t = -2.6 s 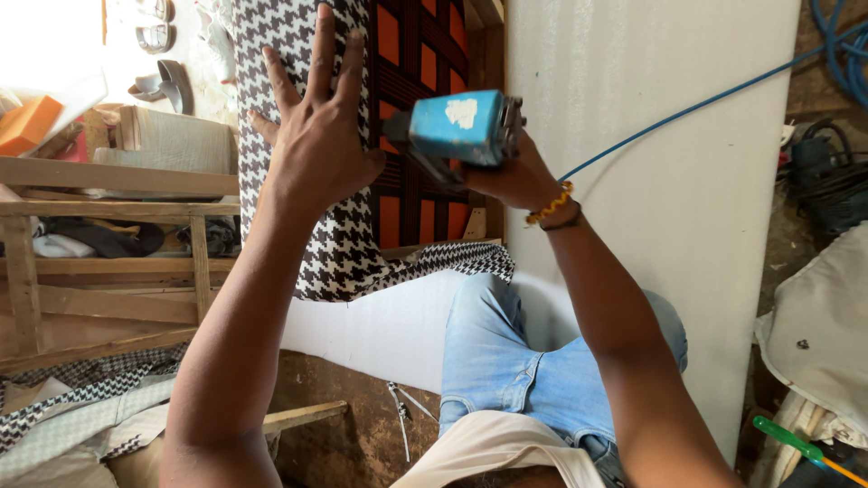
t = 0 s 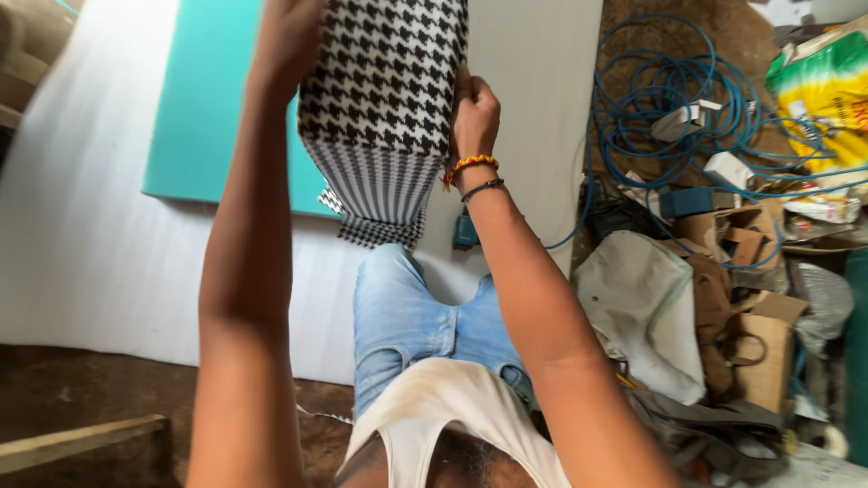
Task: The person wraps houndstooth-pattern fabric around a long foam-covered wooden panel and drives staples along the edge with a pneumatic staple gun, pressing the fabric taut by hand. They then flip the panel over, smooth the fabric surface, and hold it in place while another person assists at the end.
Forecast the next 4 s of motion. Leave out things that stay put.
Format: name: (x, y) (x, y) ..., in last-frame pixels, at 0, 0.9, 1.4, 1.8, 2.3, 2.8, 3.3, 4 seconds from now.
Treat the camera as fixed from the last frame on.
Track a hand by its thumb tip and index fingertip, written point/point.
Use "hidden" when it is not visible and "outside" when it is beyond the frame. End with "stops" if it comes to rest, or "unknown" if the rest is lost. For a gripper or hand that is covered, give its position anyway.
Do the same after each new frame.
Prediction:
blue pneumatic staple gun: (468, 230) (468, 230) (468, 230) (468, 230) (468, 230) (480, 237) (468, 165) (440, 143)
long houndstooth-covered panel: (382, 102) (370, 94) (373, 53) (382, 62) (398, 80) (411, 67) (406, 78) (410, 76)
left hand: outside/(322, 8) (446, 92)/(426, 37) outside (403, 51)/outside (399, 104)/(419, 55) (398, 124)/(419, 66) (388, 130)/(416, 47) (392, 135)/(422, 28)
right hand: (464, 57)/(450, 90) (431, 82)/(423, 93) (431, 62)/(420, 84) (420, 78)/(405, 93) (406, 100)/(391, 111) (480, 234)/(481, 228) (474, 185)/(476, 158) (435, 173)/(439, 140)

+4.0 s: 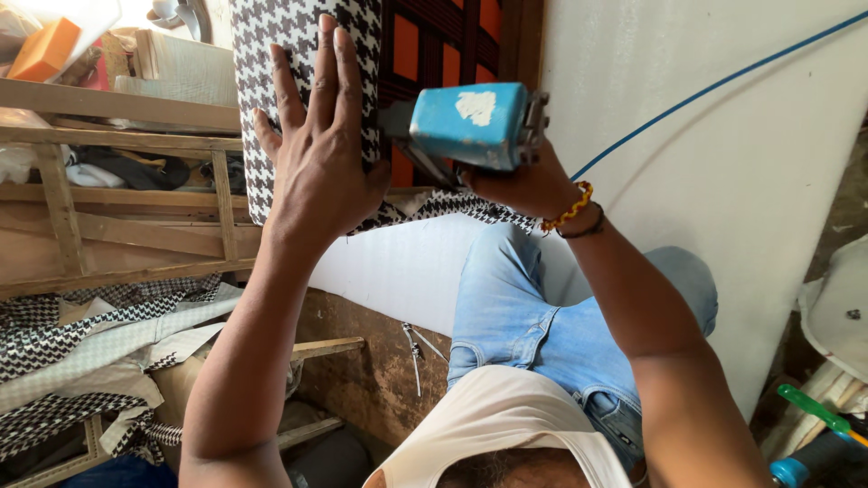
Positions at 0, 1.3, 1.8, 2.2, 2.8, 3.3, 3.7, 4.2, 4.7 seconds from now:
blue pneumatic staple gun: (468, 136) (657, 188) (648, 216) (648, 216) (648, 216) (648, 216) (648, 216) (668, 189) (639, 176)
long houndstooth-covered panel: (366, 95) (356, 105) (340, 130) (333, 136) (333, 142) (330, 134) (338, 140) (335, 141) (338, 169)
left hand: (380, 162)/(343, 39) (380, 147)/(325, 78) (385, 214)/(345, 154) (393, 186)/(354, 138) (401, 187)/(367, 137) (386, 177)/(355, 142) (395, 182)/(366, 150) (397, 185)/(366, 153) (391, 189)/(363, 148)
right hand: (466, 176)/(464, 133) (641, 192)/(644, 184) (457, 167)/(445, 178) (435, 161)/(446, 169) (414, 174)/(428, 158) (414, 185)/(448, 174) (434, 188)/(454, 173) (658, 218)/(677, 188) (620, 206)/(633, 204)

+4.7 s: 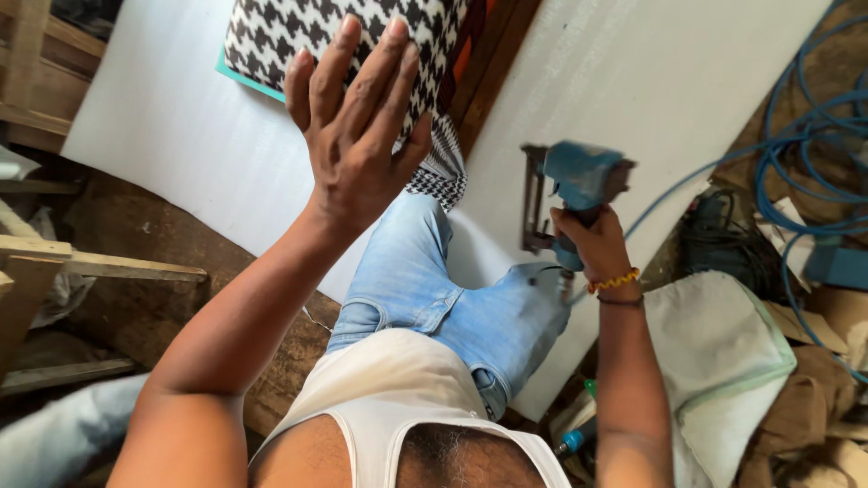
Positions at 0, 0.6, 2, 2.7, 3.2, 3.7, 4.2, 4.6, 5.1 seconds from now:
blue pneumatic staple gun: (575, 197) (502, 186) (512, 143) (588, 215) (585, 244) (589, 254) stops
long houndstooth-covered panel: (366, 54) (357, 53) (370, 32) outside outside outside outside outside outside
left hand: (412, 108)/(412, 47) (436, 115)/(414, 43) (411, 106)/(414, 44) (423, 65)/outside outside (468, 142)/(458, 125) (155, 448)/(229, 456) (192, 462)/(277, 463) outside/(141, 431)
right hand: (553, 215)/(560, 218) (481, 231)/(481, 203) (502, 189)/(493, 170) (584, 228)/(602, 197) (568, 244)/(579, 222) outside outside outside outside

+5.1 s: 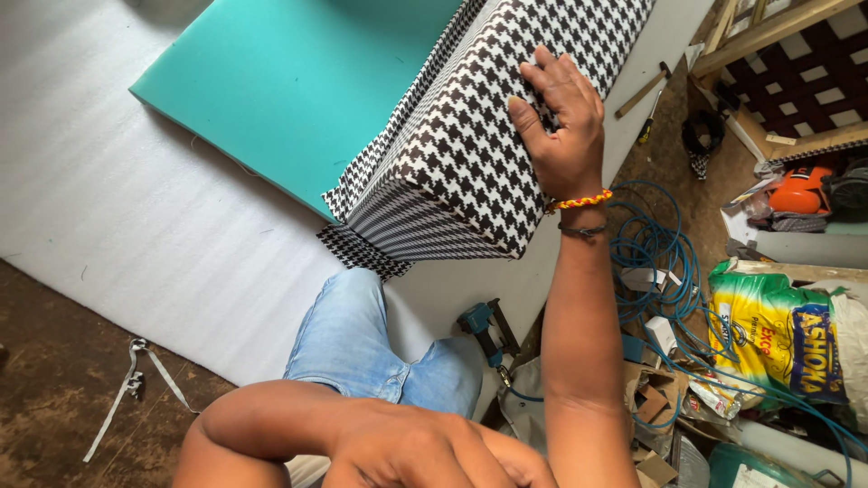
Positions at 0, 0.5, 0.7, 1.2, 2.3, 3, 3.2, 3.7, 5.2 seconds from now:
long houndstooth-covered panel: (491, 122) (494, 119) (497, 114) (557, 30) outside outside outside outside outside
left hand: outside (515, 307)/(500, 292) (519, 268)/(518, 259) (531, 176)/(528, 154) outside (666, 4)/(647, 6) (669, 4)/(648, 9) (675, 3)/(659, 7) outside
right hand: (509, 103)/(524, 69) (518, 103)/(530, 75) (519, 104)/(529, 76) (512, 132)/(517, 93) (670, 126)/(659, 124) outside outside outside outside

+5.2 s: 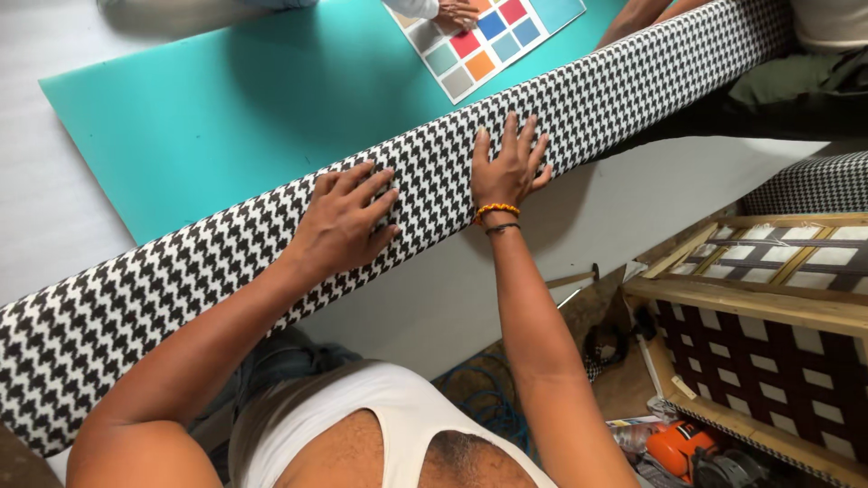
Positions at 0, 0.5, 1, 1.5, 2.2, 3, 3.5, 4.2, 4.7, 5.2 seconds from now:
long houndstooth-covered panel: (441, 183) (441, 179) (424, 188) (447, 188) (451, 191) (453, 163) (456, 164) (492, 155) (501, 138) (476, 161)
left hand: (397, 228)/(396, 190) (519, 202)/(523, 169) (525, 212)/(532, 175) (538, 216)/(533, 168) (541, 212)/(531, 166) (527, 193)/(508, 142) (522, 197)/(512, 151) (515, 200)/(511, 163) (512, 204)/(512, 168) (507, 205)/(513, 170)
right hand: (482, 134)/(511, 114) (487, 150)/(512, 126) (497, 165)/(521, 141) (524, 160)/(546, 129) (580, 121)/(621, 128) (515, 55)/(503, 55) (568, 84)/(621, 103) (605, 100)/(649, 129) (516, 16)/(510, 47) (601, 97)/(618, 84)

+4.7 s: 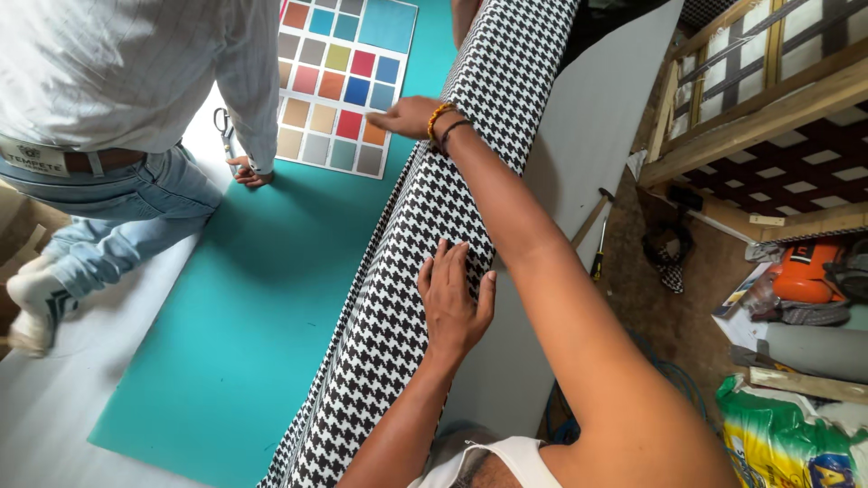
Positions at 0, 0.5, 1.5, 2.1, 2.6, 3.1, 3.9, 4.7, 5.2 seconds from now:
long houndstooth-covered panel: (434, 230) (431, 248) (422, 268) (421, 285) (415, 280) (418, 275) (415, 303) (429, 300) (438, 306)
left hand: (487, 274)/(464, 245) (485, 277)/(465, 246) (351, 221)/(330, 219) (451, 247)/(423, 206) (459, 398)/(440, 369) (368, 252)/(359, 265) (450, 398)/(418, 350) (351, 313)/(355, 327) (363, 303)/(368, 314)
right hand: (365, 115)/(382, 129) (485, 106)/(489, 80) (486, 106)/(484, 82) (486, 106)/(486, 98) (487, 103)/(485, 90) (487, 100)/(487, 75) (492, 95)/(491, 71) (505, 97)/(502, 72) (522, 97)/(519, 72)

